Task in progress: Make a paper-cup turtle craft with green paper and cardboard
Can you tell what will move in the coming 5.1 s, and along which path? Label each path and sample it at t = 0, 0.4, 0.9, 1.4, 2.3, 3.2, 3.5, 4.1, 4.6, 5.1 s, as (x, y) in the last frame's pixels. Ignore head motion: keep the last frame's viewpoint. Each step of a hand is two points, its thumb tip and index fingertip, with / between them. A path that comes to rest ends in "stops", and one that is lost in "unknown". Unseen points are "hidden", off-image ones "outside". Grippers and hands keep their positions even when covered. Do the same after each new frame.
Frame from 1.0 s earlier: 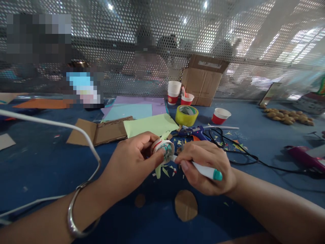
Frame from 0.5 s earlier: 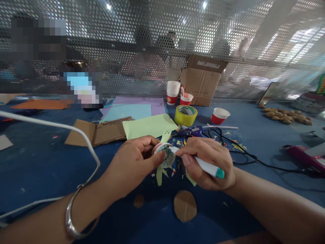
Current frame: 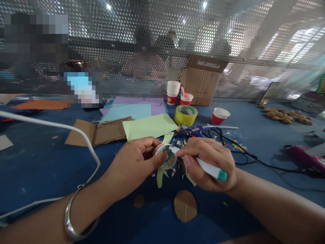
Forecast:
paper-cup turtle with green paper limbs: (166, 156) (165, 154) (164, 155) (166, 156) (170, 152) (173, 151) (172, 151) (170, 147) (170, 146) (173, 148)
white marker with teal end: (203, 165) (202, 166) (203, 166) (200, 173) (205, 165) (205, 163) (205, 163) (203, 165) (202, 167) (207, 165)
left hand: (171, 156)/(166, 155) (170, 151)/(165, 154) (170, 157)/(164, 156) (173, 157)/(168, 155) (172, 151)/(173, 150) (174, 151)/(176, 147) (173, 152)/(177, 146) (173, 148)/(175, 141) (172, 148)/(174, 140) (175, 150)/(177, 142)
right hand: (187, 157)/(179, 159) (187, 159)/(181, 162) (188, 158)/(181, 162) (187, 165)/(180, 168) (190, 160)/(182, 164) (190, 157)/(182, 159) (190, 157)/(184, 158) (189, 159)/(183, 162) (189, 160)/(184, 162) (191, 159)/(187, 161)

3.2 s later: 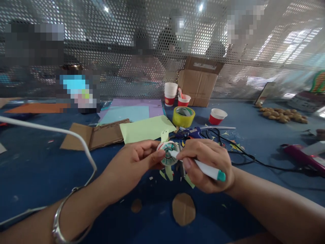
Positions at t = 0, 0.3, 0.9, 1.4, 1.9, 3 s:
left hand: (171, 154)/(172, 149) (170, 154)/(174, 148) (169, 151)/(172, 143) (168, 150)/(171, 142) (172, 152)/(174, 144) (171, 155)/(173, 148)

